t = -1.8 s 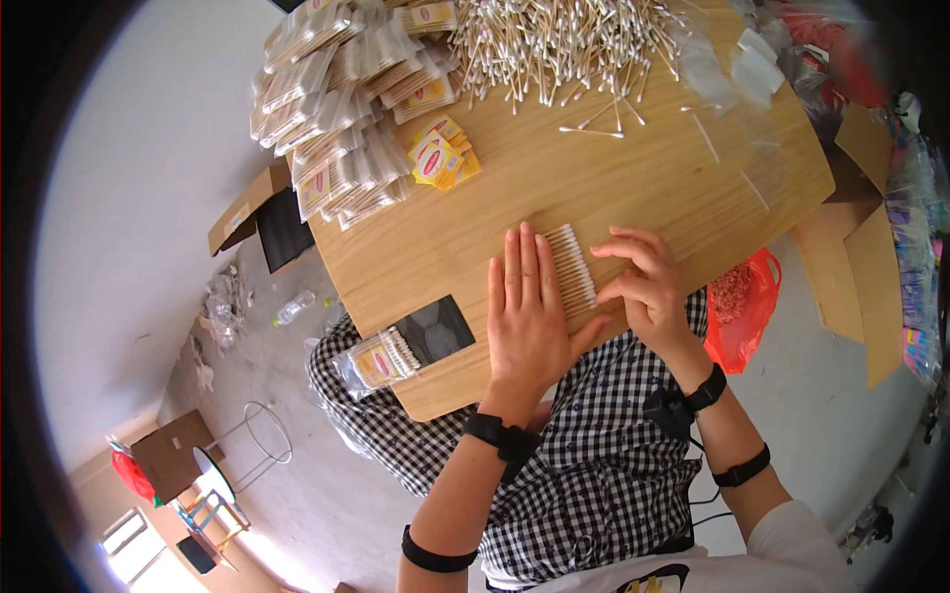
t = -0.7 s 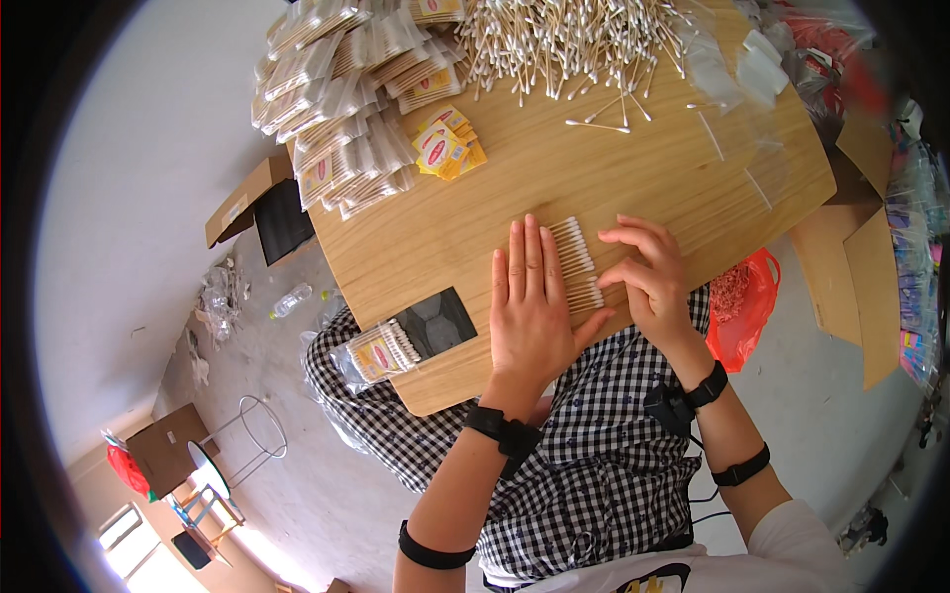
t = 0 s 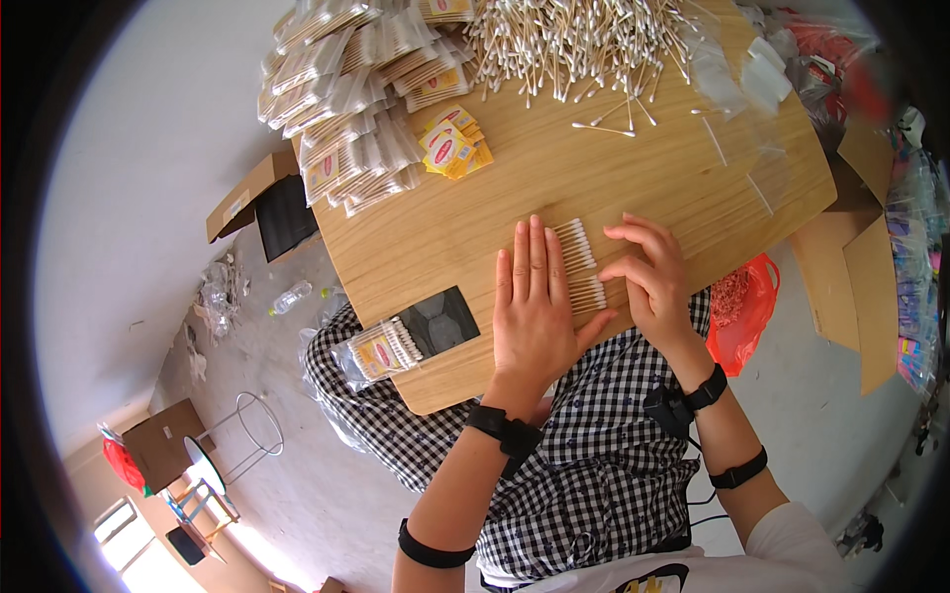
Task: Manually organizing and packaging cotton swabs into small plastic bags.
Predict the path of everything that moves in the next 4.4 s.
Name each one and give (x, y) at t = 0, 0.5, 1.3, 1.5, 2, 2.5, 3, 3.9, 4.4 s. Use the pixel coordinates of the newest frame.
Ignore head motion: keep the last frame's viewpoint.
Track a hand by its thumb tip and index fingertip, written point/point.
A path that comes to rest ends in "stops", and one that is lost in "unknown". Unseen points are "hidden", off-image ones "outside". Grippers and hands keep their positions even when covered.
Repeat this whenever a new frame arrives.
row of cotton swabs: (574, 268) (574, 270) (580, 284) (579, 287) (576, 294) (580, 294) (581, 294) (577, 297) (584, 294)
small bunch of cotton swabs: hidden hidden (567, 237) (566, 238) (551, 232) stops
right hand: (628, 270)/(607, 272) (626, 265)/(606, 267) (621, 249)/(601, 249) (618, 250)/(597, 253) (614, 241)/(591, 237) (635, 247)/(616, 230) (620, 286)/(607, 291) (601, 293)/(609, 292) (683, 312)/(674, 304)

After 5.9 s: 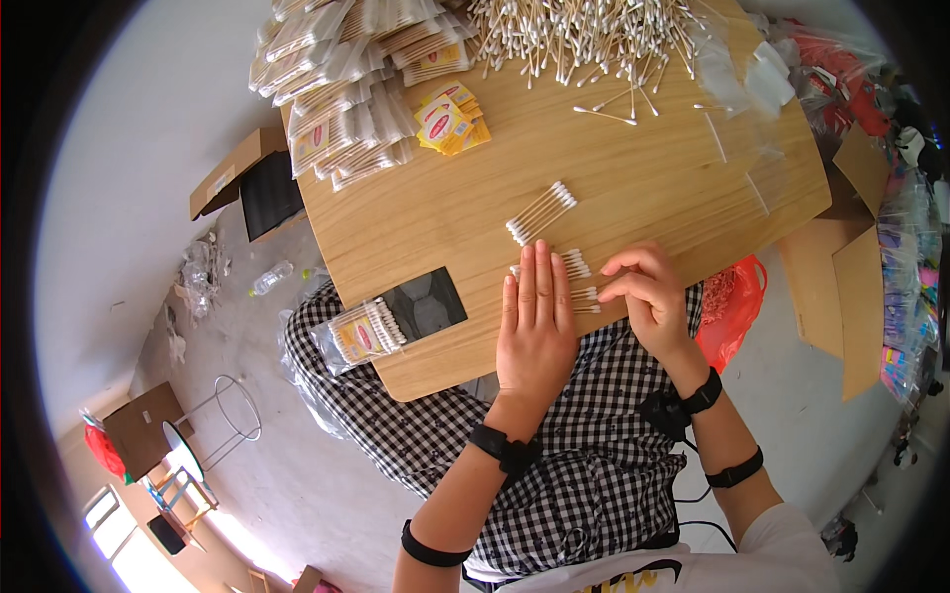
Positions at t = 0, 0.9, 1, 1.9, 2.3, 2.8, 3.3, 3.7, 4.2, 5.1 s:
row of cotton swabs: (573, 285) (575, 284) (575, 284) (576, 282) (577, 284) (577, 282) (563, 285) (559, 290) (554, 293) (547, 292)
left hand: (559, 303)/(551, 256) (559, 305)/(550, 254) (559, 305)/(550, 254) (559, 308)/(552, 255) (561, 309)/(551, 256) (560, 309)/(555, 255) (577, 337)/(536, 264) (518, 317)/(480, 253) (510, 356)/(487, 312) (558, 362)/(551, 339)
right hand: (620, 282)/(607, 297) (623, 277)/(596, 267) (623, 277)/(596, 267) (613, 272)/(588, 258) (605, 253)/(578, 226) (590, 259)/(566, 245) (606, 224)/(588, 199) (612, 258)/(578, 220) (590, 253)/(584, 202) (555, 240)/(549, 191)

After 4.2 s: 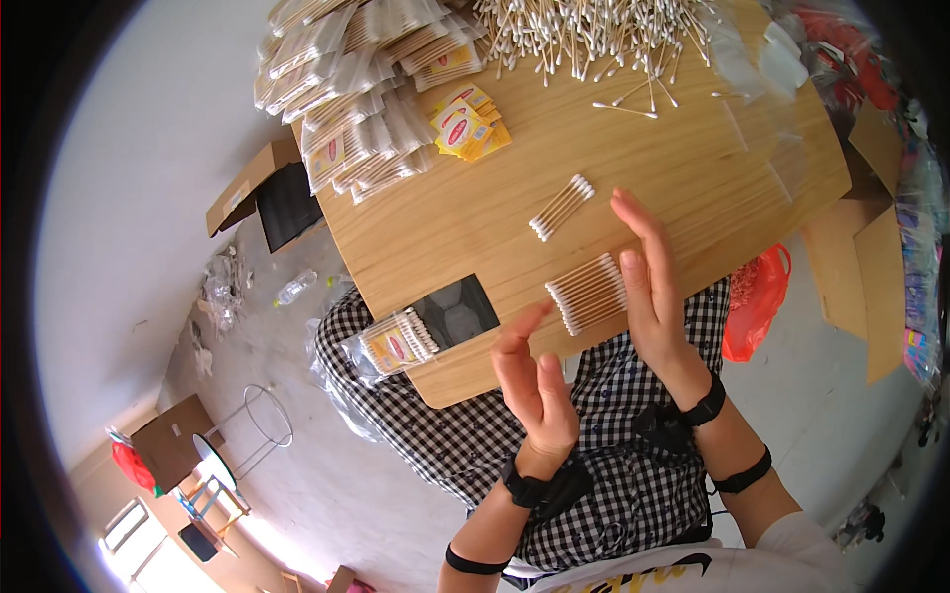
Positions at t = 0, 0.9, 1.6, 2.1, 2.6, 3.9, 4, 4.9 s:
row of cotton swabs: (586, 294) (579, 292) (603, 292) (606, 282) (604, 285) (576, 300) (573, 304) (542, 304)
left hand: (545, 359)/(521, 316) (592, 361)/(585, 338) (648, 322)/(585, 263) (640, 320)/(583, 261) (638, 325)/(581, 266) (549, 350)/(557, 330) (566, 354)/(583, 366) (438, 352)/(449, 319)
right hand: (620, 253)/(612, 200) (584, 239)/(575, 191) (606, 277)/(603, 265) (652, 252)/(652, 245) (637, 220)/(632, 207) (581, 249)/(593, 189) (564, 255)/(571, 193) (534, 253)/(523, 201)

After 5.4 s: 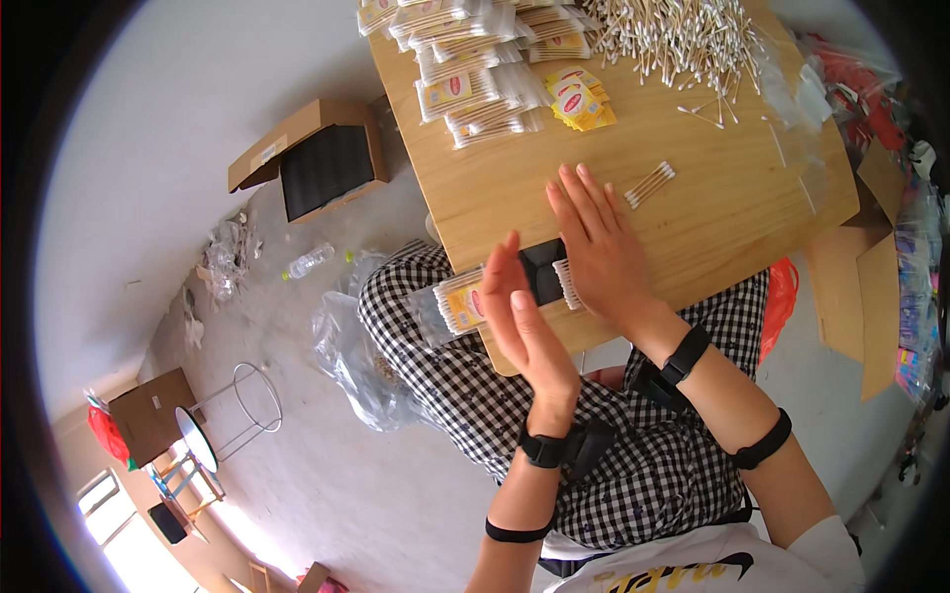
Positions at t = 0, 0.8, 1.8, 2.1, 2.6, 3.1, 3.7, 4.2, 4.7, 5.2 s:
row of cotton swabs: (573, 282) (509, 287) (502, 288) (503, 290) hidden hidden hidden hidden hidden hidden
small plastic swab bag with yellow label: (457, 305) (484, 299) (474, 300) (475, 302) (477, 298) (457, 307) stops
small bunch of cotton swabs: (649, 184) (649, 184) (649, 184) (649, 184) (649, 184) (649, 222) (649, 229) (648, 224) (660, 204) (669, 211)
left hand: (505, 287)/(493, 245) (442, 243)/(463, 267) (489, 296)/(457, 257) (498, 328)/(478, 269) (504, 327)/(475, 262) (636, 240)/(636, 203) (632, 244)/(644, 227) (640, 237)/(638, 191) (636, 229)/(643, 207) (631, 235)/(644, 212)
right hand: (571, 236)/(555, 181) (523, 238)/(499, 186) (568, 225)/(543, 181) (528, 250)/(509, 200) (617, 211)/(607, 149) (677, 197)/(670, 168) (715, 102)/(708, 92) (655, 213)/(648, 203) (687, 153)/(679, 144) (727, 165)/(728, 161)

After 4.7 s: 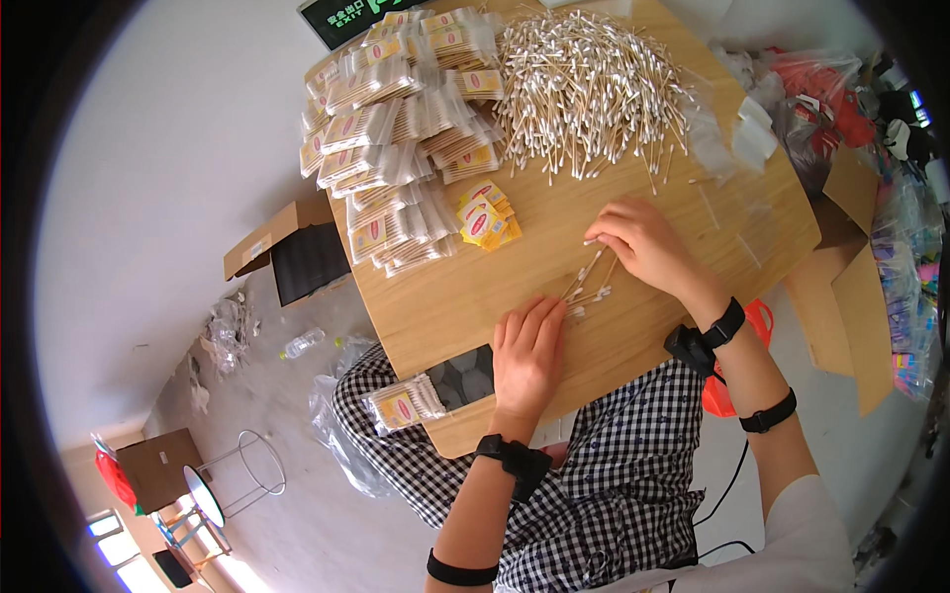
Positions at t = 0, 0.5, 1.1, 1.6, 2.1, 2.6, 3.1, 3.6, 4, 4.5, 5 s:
small bunch of cotton swabs: (572, 304) (583, 308) (586, 309) (572, 309) (580, 308) (574, 308) (574, 316) (559, 301) (553, 279) (563, 309) (566, 309)
left hand: (559, 324)/(561, 306) (556, 330)/(563, 310) (560, 328)/(567, 310) (562, 329)/(559, 298) (565, 330)/(558, 292) (598, 356)/(555, 299) (620, 355)/(556, 298) (597, 344)/(524, 279) (600, 319)/(531, 253) (614, 346)/(547, 288) (615, 342)/(551, 286)
right hand: (610, 240)/(599, 233) (653, 242)/(653, 238) (645, 157)/(672, 145) (578, 276)/(578, 272) (687, 178)/(677, 174) (632, 260)/(625, 254) (631, 281)/(629, 273) (628, 279)/(624, 262) (624, 285)/(615, 261) (601, 291)/(595, 280) (590, 282)/(581, 272)

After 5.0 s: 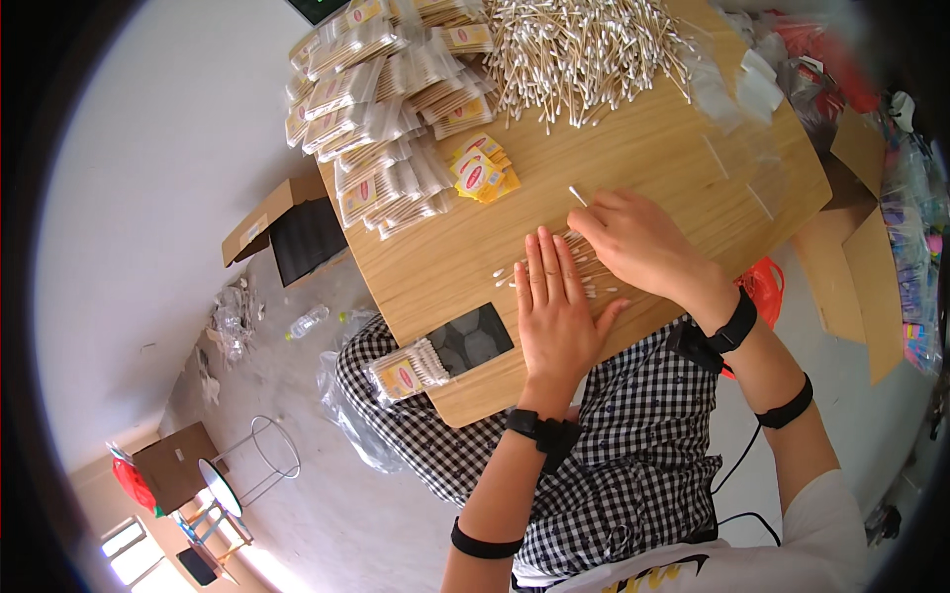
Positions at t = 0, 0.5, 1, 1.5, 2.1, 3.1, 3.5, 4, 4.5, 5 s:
single cotton swab: (579, 197) (606, 210) (606, 210) (606, 210) (606, 210) hidden hidden hidden hidden hidden
left hand: (625, 298)/(554, 240) (609, 306)/(549, 250) (531, 336)/(518, 315) (536, 332)/(530, 331) (617, 325)/(567, 265) (499, 312)/(467, 264) (529, 302)/(507, 283) (542, 302)/(537, 294) (541, 300)/(538, 296) (596, 361)/(595, 338)
right hand: (595, 234)/(585, 224) (731, 242)/(731, 235) (692, 265)/(691, 252) (598, 302)/(603, 280) (633, 271)/(630, 244) (637, 252)/(627, 215) (632, 262)/(634, 221) (590, 315)/(593, 267) (582, 314)/(596, 258) (625, 305)/(611, 305)

